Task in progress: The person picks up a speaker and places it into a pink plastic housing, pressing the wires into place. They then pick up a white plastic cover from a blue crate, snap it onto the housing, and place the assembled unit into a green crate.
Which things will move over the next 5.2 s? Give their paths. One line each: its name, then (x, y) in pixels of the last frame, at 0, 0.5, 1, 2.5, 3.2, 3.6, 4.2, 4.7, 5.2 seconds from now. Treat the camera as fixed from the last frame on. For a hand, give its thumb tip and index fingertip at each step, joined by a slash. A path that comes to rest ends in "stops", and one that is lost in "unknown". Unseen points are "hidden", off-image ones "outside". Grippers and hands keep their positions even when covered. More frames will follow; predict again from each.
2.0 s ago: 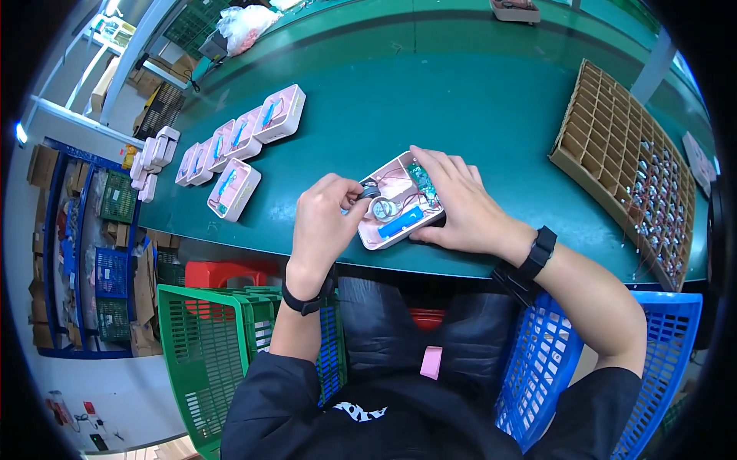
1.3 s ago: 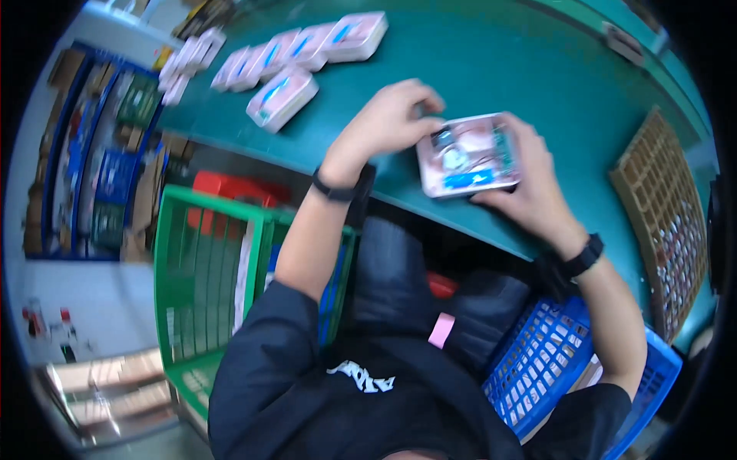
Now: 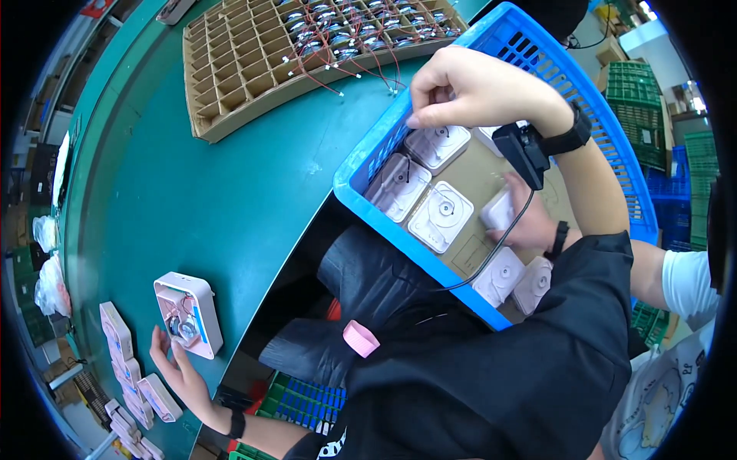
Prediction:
pink plastic housing with electronics: (189, 315) (189, 315) (189, 315) (189, 315) (189, 315) (189, 315) (190, 311) (184, 323) (177, 332)
pink plastic housing with electronics: hidden (462, 100) (462, 100) (462, 100) (453, 110) (489, 115) (211, 212) (202, 268) (202, 268)
pink plastic housing: (440, 216) (438, 217) (480, 239) (491, 231) hidden hidden hidden hidden hidden
left hand: (172, 343)/(160, 328) (207, 361)/(183, 353) (211, 357)/(185, 350) (214, 360)/(191, 355) (213, 357)/(193, 351) (216, 356)/(194, 351) (229, 336)/(196, 335) (217, 339)/(202, 337) (218, 327)/(186, 323)
right hand: (423, 128)/(430, 118) (452, 211)/(452, 187) (469, 232)/(467, 210) (468, 207)/(462, 208) (395, 185)/(404, 158) (589, 143)/(461, 88) (259, 233)/(201, 183) (210, 298)/(178, 304) (201, 314)/(189, 320)

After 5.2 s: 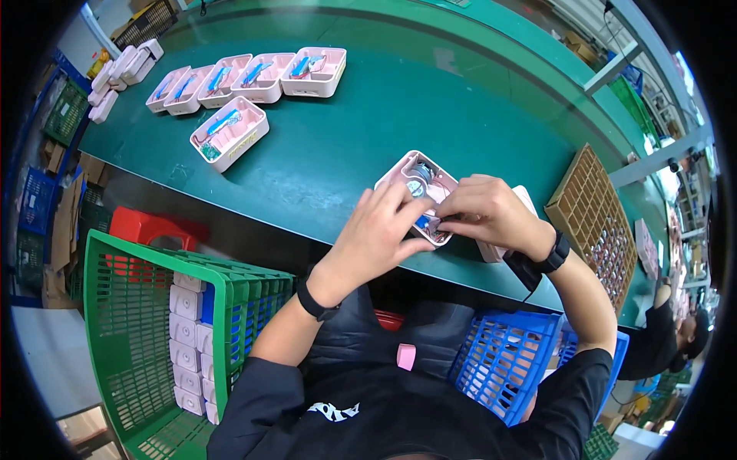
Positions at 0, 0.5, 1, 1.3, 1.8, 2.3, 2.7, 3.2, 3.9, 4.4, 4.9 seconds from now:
pink plastic housing with electronics: (419, 198) (421, 195) (411, 193) (397, 192) (418, 189) (418, 186) (402, 167) (474, 87) (516, 75) stops
pink plastic housing with electronics: (507, 227) (507, 227) (507, 227) (507, 227) (507, 227) (507, 227) (507, 227) (507, 227) (499, 232) (463, 233) (444, 216)
left hand: (426, 244)/(426, 208) (431, 259)/(442, 225) (424, 251)/(425, 216) (421, 246)/(417, 213) (444, 248)/(432, 224) (442, 242)/(434, 215) (431, 205)/(419, 188) (437, 195)/(437, 184) (403, 220)/(401, 211) (431, 240)/(428, 192) (423, 234)/(407, 174)
right hand: (448, 229)/(440, 216) (458, 211)/(450, 200) (447, 220)/(447, 210) (436, 217)/(439, 209) (442, 208)/(441, 207) (460, 207)/(451, 205) (446, 205)/(421, 196) (493, 103)/(481, 93) (507, 257)/(500, 193) (470, 238)/(454, 225) (556, 197)/(560, 184)

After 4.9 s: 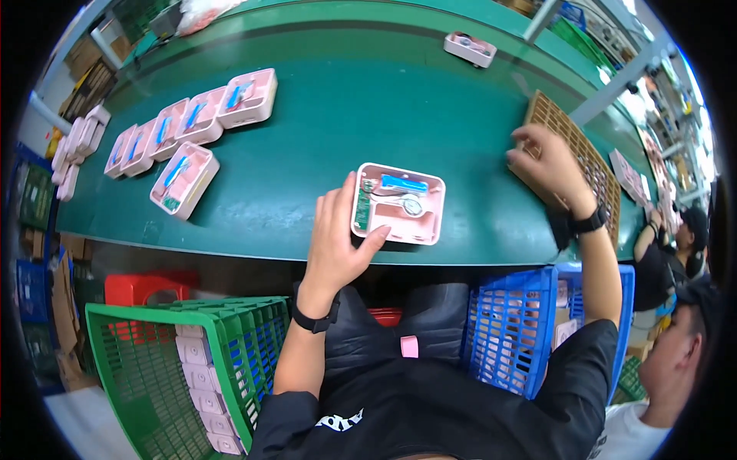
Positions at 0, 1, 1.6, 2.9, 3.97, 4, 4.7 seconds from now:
pink plastic housing with electronics: (398, 204) (409, 221) (429, 235) (429, 235) (401, 239) stops
small round speaker with wires: hidden hidden (472, 207) (416, 236) (373, 216) stops
left hand: (386, 227)/(354, 173) (383, 225)/(387, 199) (453, 231)/(438, 173) (408, 246)/(408, 237) (367, 225)/(359, 215) (366, 225)/(359, 215) (361, 227)/(358, 218)
right hand: (515, 152)/(517, 137) (591, 158)/(589, 156) (559, 151)/(553, 141) (428, 242)/(407, 221) (410, 270)/(424, 226) stops

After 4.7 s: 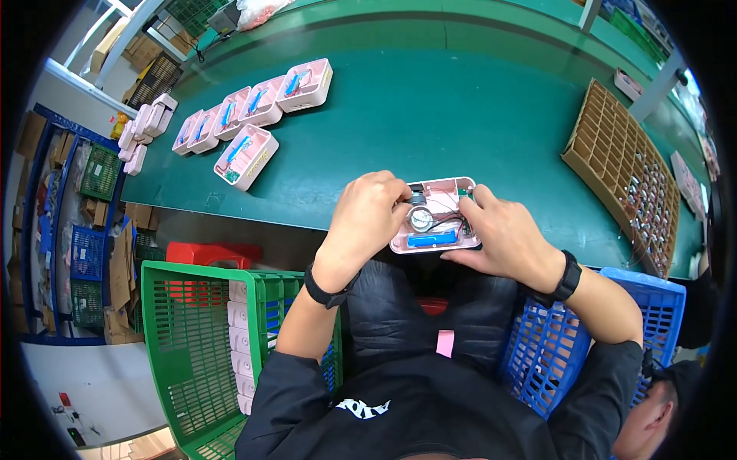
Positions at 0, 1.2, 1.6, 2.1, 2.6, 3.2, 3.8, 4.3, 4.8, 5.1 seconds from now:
pink plastic housing with electronics: (434, 215) (426, 225) (431, 221) (438, 218) (426, 223) (426, 225) (419, 217) (420, 218) stops
small round speaker with wires: (416, 199) (423, 199) (418, 196) (429, 189) (424, 191) (420, 193) (417, 196) (422, 194) stops
left hand: (406, 205)/(403, 196) (419, 184)/(419, 180) (406, 203)/(407, 184) (420, 196)/(424, 178) (414, 196)/(420, 187) (412, 195)/(410, 189) (461, 255)/(457, 241) (416, 198)/(412, 185) (420, 198)/(414, 181) (423, 196)/(417, 179)
right hand: (452, 255)/(467, 211) (459, 185)/(449, 179) (446, 194)/(441, 186) (451, 195)/(448, 187) (450, 195)/(446, 189) (464, 204)/(456, 195) (454, 193)/(443, 187) (444, 198)/(442, 193) (441, 209)/(443, 202) (442, 207)/(444, 200)

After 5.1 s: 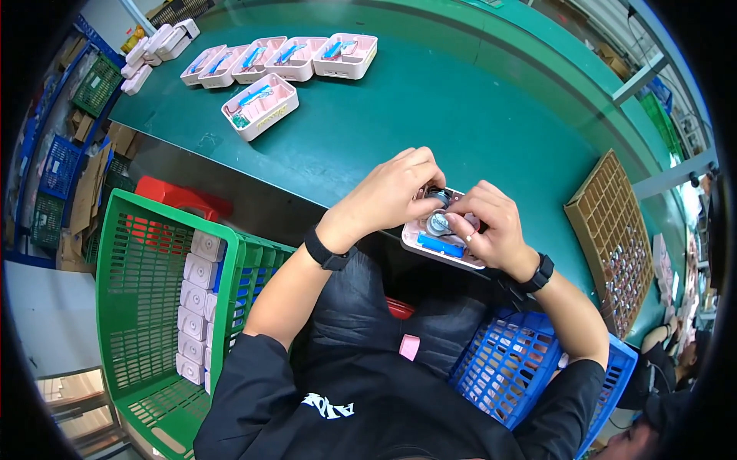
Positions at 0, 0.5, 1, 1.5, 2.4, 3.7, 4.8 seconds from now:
pink plastic housing with electronics: (446, 228) (446, 229) (450, 228) (451, 233) (443, 199) (455, 202) (438, 192)
small round speaker with wires: (438, 198) (436, 200) (453, 171) (453, 171) (453, 171) (453, 171) hidden
left hand: (434, 203)/(435, 186) (432, 206)/(429, 191) (439, 251)/(441, 198) (425, 266)/(443, 196) (433, 252)/(445, 221) (443, 255)/(441, 222) (387, 160)/(372, 122)
right hand: (451, 220)/(455, 214) (451, 222)/(453, 214) (476, 215)/(472, 202) (481, 196)/(473, 189) (464, 216)/(459, 210) (459, 228)/(463, 219) (450, 214)/(447, 205)

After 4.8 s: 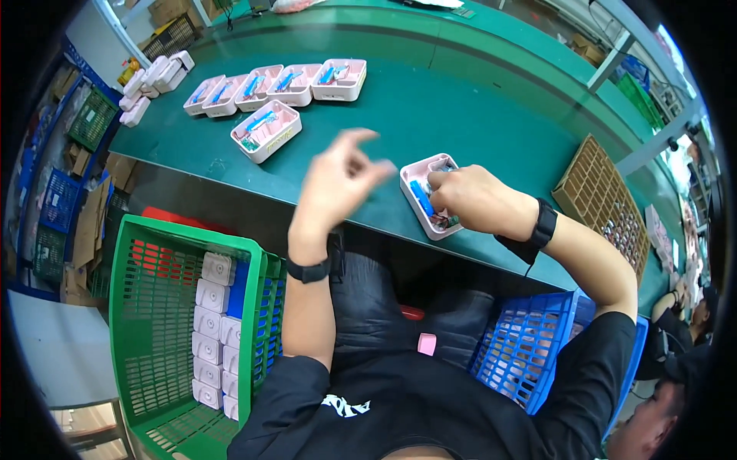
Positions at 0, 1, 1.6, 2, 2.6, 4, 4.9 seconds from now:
pink plastic housing with electronics: (435, 197) (606, 131) stops
pink plastic housing with electronics: (266, 130) (361, 157) (448, 206) (441, 205) (441, 208) (467, 206) (455, 212)
small round speaker with wires: hidden hidden hidden hidden (591, 143) (463, 263) (426, 192)
left hand: (389, 168)/(371, 136) (357, 186)/(348, 185) (437, 256)/(428, 237) (426, 254)/(422, 240) (414, 227)/(413, 223) (461, 277)/(473, 220) (417, 197)/(414, 188)
right hand: (449, 212)/(446, 204) (598, 160)/(599, 162) (617, 205)/(620, 205) (605, 203)/(608, 200) (606, 152)/(600, 137) (471, 278)/(471, 256) (478, 234)/(462, 165)

